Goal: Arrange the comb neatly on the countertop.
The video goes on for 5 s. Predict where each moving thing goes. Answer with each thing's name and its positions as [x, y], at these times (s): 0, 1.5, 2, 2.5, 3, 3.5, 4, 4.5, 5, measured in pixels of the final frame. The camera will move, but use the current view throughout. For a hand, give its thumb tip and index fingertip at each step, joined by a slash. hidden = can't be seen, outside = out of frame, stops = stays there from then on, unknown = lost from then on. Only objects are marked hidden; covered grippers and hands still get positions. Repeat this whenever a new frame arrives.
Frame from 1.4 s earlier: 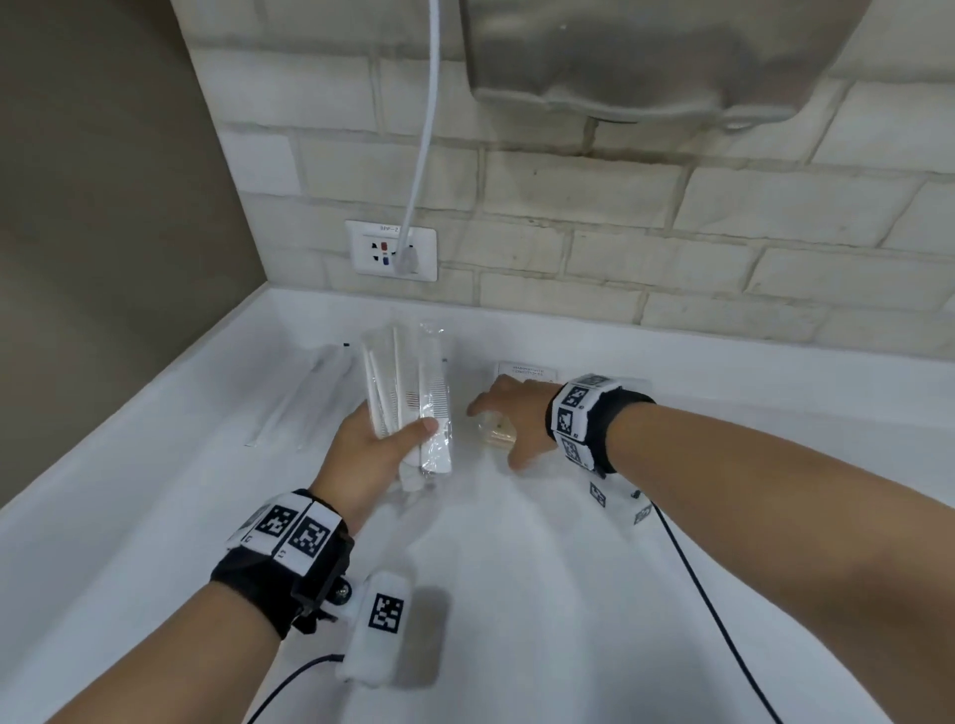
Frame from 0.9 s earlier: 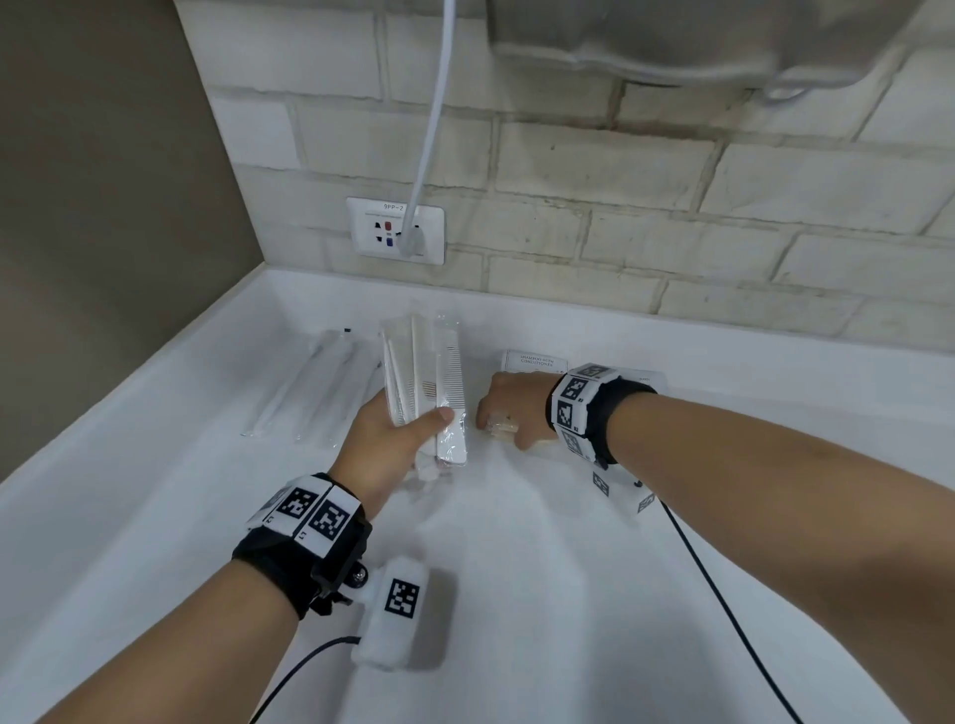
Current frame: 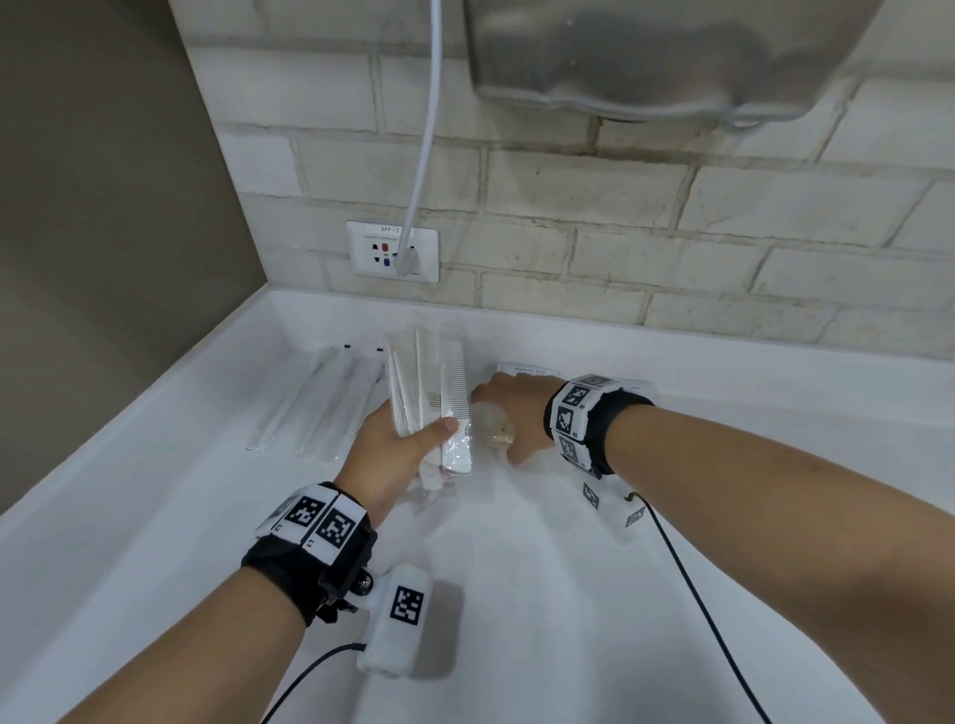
white comb in clear wrapper: [409, 394] [717, 438] [691, 449] [701, 453] [684, 460] [669, 465] [668, 478] [663, 496] [668, 508]
white comb in clear wrapper: hidden hidden hidden hidden hidden [691, 478] [714, 484] [743, 460] [730, 507]
white comb in clear wrapper: hidden hidden hidden outside [936, 504] outside stops
white comb in clear wrapper: hidden [791, 459] [772, 472] [813, 475] hidden hidden hidden hidden [896, 455]
small yellow wrapped packet: [500, 436] [526, 434] stops
left hand: [451, 422]/[448, 402] [735, 466]/[720, 470] [717, 454]/[705, 466] [728, 472]/[727, 463] [705, 458]/[711, 465] [705, 468]/[687, 467] [670, 469]/[677, 468] [663, 482]/[645, 461] [671, 491]/[655, 467]
right hand: [512, 452]/[470, 398] [773, 449]/[768, 442] [742, 479]/[716, 447] [774, 471]/[749, 445] [749, 468]/[745, 431] [727, 426]/[716, 395] [744, 437]/[727, 412] [757, 432]/[770, 418] [725, 524]/[761, 534]

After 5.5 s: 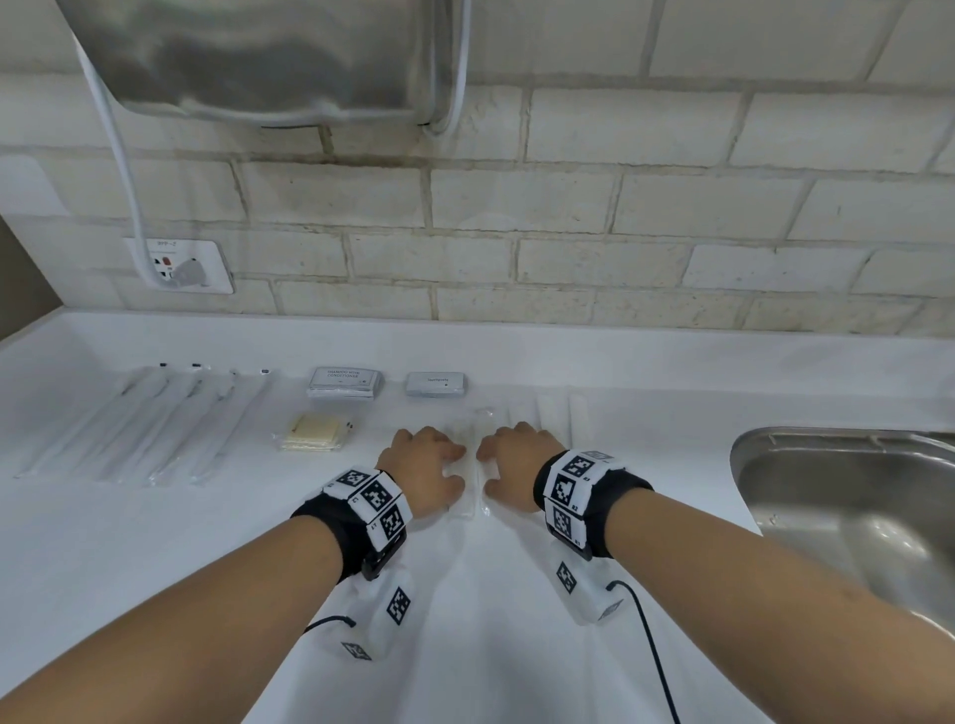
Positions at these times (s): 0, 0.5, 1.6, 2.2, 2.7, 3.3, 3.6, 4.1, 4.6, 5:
white comb in clear wrapper: [464, 470] [483, 447] [484, 424] [483, 424] [483, 424] [487, 410] stops
white comb in clear wrapper: [488, 460] [522, 437] [511, 421] [510, 420] [511, 420] [512, 409] stops
white comb in clear wrapper: [522, 418] [522, 418] [522, 418] [522, 418] [522, 418] [571, 407] [562, 408] [548, 409] stops
white comb in clear wrapper: [554, 418] [554, 418] [554, 418] [554, 418] [554, 418] [587, 420] [585, 414] [585, 411] [610, 419] [608, 421]
left hand: [460, 477]/[463, 444] [491, 470]/[489, 430] [482, 444]/[477, 416] [479, 442]/[473, 415] [481, 442]/[474, 413] [564, 461]/[560, 423] [559, 461]/[556, 429] [554, 463]/[548, 428] [574, 465]/[573, 427] [579, 468]/[581, 439]
right hand: [489, 479]/[480, 452] [528, 470]/[517, 435] [513, 457]/[512, 422] [512, 459]/[513, 425] [511, 462]/[513, 418] [590, 456]/[576, 424] [587, 456]/[569, 422] [582, 455]/[561, 420] [604, 456]/[596, 418] [607, 460]/[598, 427]

